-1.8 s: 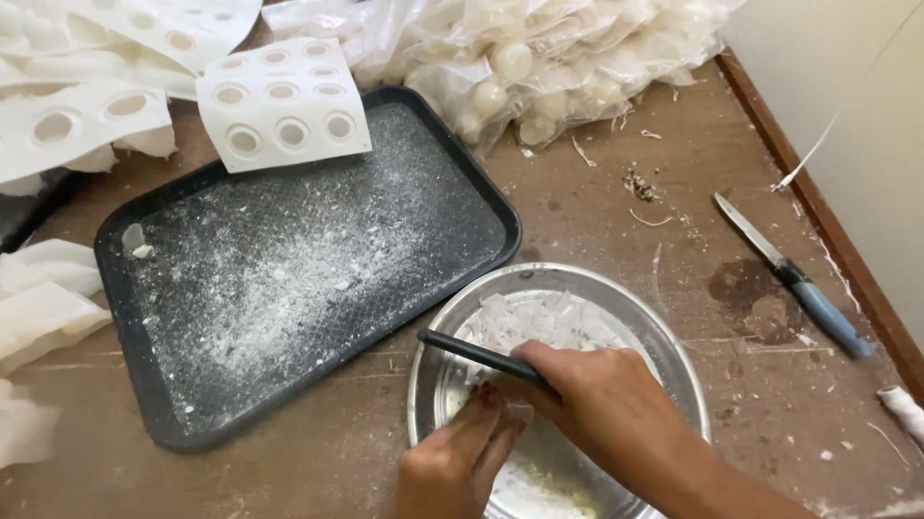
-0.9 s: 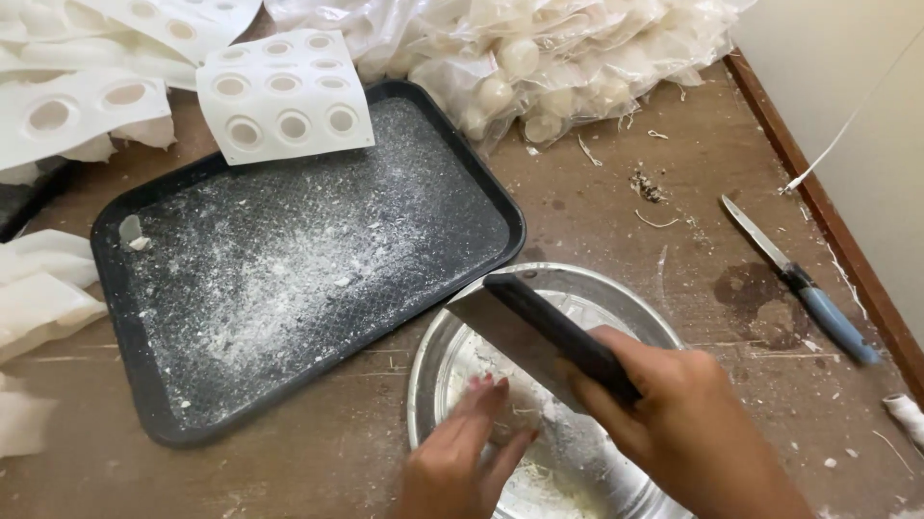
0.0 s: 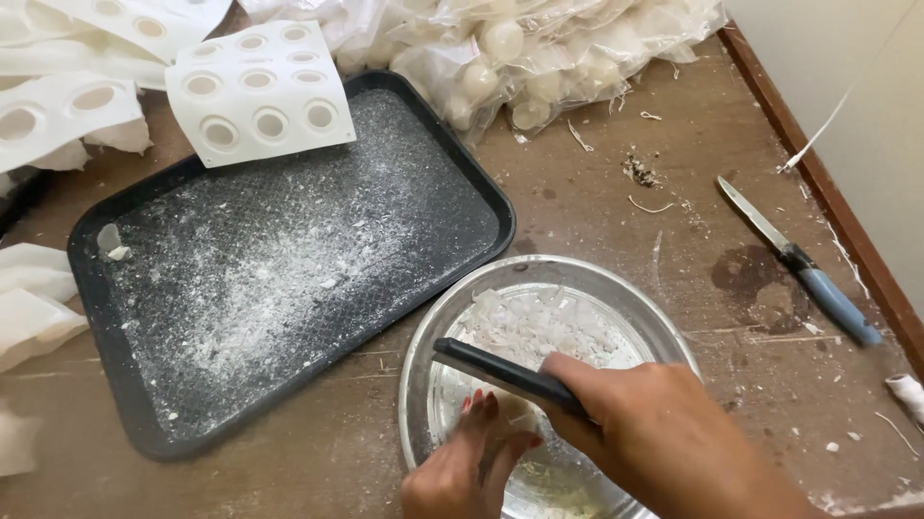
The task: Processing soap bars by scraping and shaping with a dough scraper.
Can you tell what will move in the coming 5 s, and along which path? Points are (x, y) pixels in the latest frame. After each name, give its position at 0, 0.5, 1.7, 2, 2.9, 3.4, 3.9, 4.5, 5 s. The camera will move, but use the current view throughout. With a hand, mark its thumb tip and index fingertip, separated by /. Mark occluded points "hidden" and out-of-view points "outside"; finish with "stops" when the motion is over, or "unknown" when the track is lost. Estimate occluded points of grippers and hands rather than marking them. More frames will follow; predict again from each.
metal dough scraper with black handle: (508, 381) (514, 360) (534, 338) (519, 378) (572, 336) (518, 424) (533, 373) (551, 390) (530, 450)
round translucent beige soap: (515, 418) (514, 422) (513, 418) (510, 424) (511, 424) (483, 479) (489, 475) (491, 476) hidden
left hand: (527, 440)/(493, 400) (531, 446)/(488, 402) (540, 446)/(497, 414) (539, 445)/(500, 414) (540, 452)/(496, 392) (498, 503)/(467, 456) (509, 491)/(471, 453) (514, 496)/(478, 453) (470, 492)/(473, 470)
right hand: (545, 417)/(556, 398) (546, 403)/(551, 379) (566, 386)/(570, 350) (561, 421)/(566, 388) (604, 382)/(606, 345) (565, 445)/(559, 423) (572, 381)/(561, 361) (596, 423)/(589, 382) (557, 485)/(543, 447)

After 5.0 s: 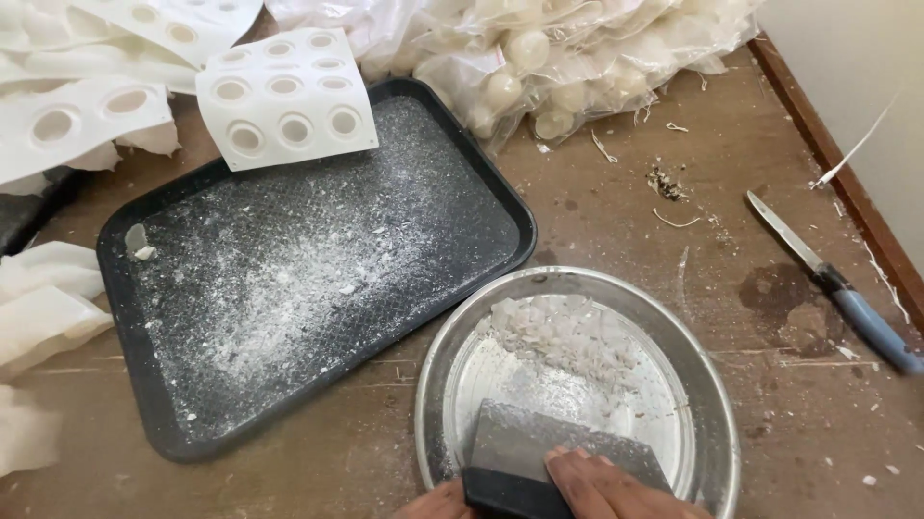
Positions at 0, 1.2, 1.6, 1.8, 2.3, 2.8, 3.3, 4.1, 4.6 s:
metal dough scraper with black handle: (549, 461) (564, 454) (546, 419) (535, 408) (584, 349) (631, 348) (662, 313) (676, 313) (504, 193)
left hand: (489, 499)/(492, 478) (534, 487)/(524, 456) (542, 479)/(531, 449) (547, 453)/(534, 427) (539, 408)/(518, 374) (500, 296)/(498, 272) (582, 312)/(585, 305) (547, 350)/(564, 304) (246, 309)/(188, 288)
right hand: (576, 497)/(562, 459) (594, 485)/(581, 437) (596, 467)/(565, 409) (603, 446)/(564, 400) (622, 394)/(607, 364) (658, 389)/(654, 363) (691, 341)/(695, 327) (702, 334)/(714, 319) (523, 182)/(530, 173)

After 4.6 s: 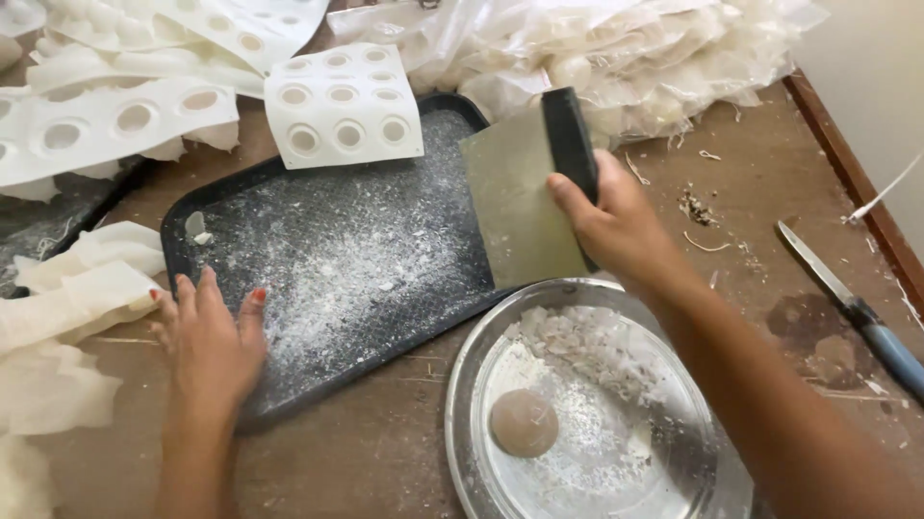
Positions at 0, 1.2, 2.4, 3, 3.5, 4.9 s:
metal dough scraper with black handle: (531, 190) (439, 202) (427, 218) (370, 254) (483, 206) (392, 241)
left hand: (263, 291)/(206, 266) (264, 305)/(238, 271) (271, 299)/(249, 265) (290, 296)/(264, 262) (303, 297)/(272, 262) (315, 303)/(293, 266)
right hand: (553, 180)/(558, 171) (441, 187)/(464, 163) (434, 211)/(453, 203) (381, 238)/(411, 230) (489, 194)/(518, 186) (401, 236)/(431, 227)

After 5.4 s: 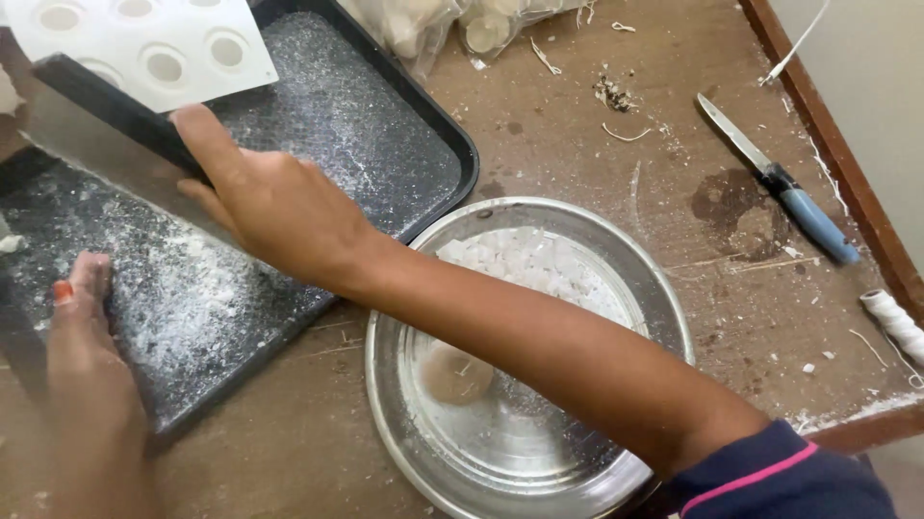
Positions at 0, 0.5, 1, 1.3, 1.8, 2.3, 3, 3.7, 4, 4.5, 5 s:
metal dough scraper with black handle: (127, 147) (80, 170) (68, 251) outside outside (107, 264) (86, 252) (105, 255) (96, 248) (89, 235) (132, 237)
left hand: (75, 290)/(92, 258) (55, 198)/(59, 185) outside outside outside outside (18, 337)/outside (28, 335)/outside (22, 341)/outside (21, 346)/outside (6, 331)/outside
right hand: (187, 167)/(197, 128) (153, 201)/(154, 152) (115, 210)/(84, 194) (52, 213)/(12, 193) outside (125, 275)/(88, 271) (91, 293)/(50, 265) (92, 291)/(62, 250) (84, 304)/(67, 275) (63, 295)/(52, 252) (119, 263)/(121, 244)

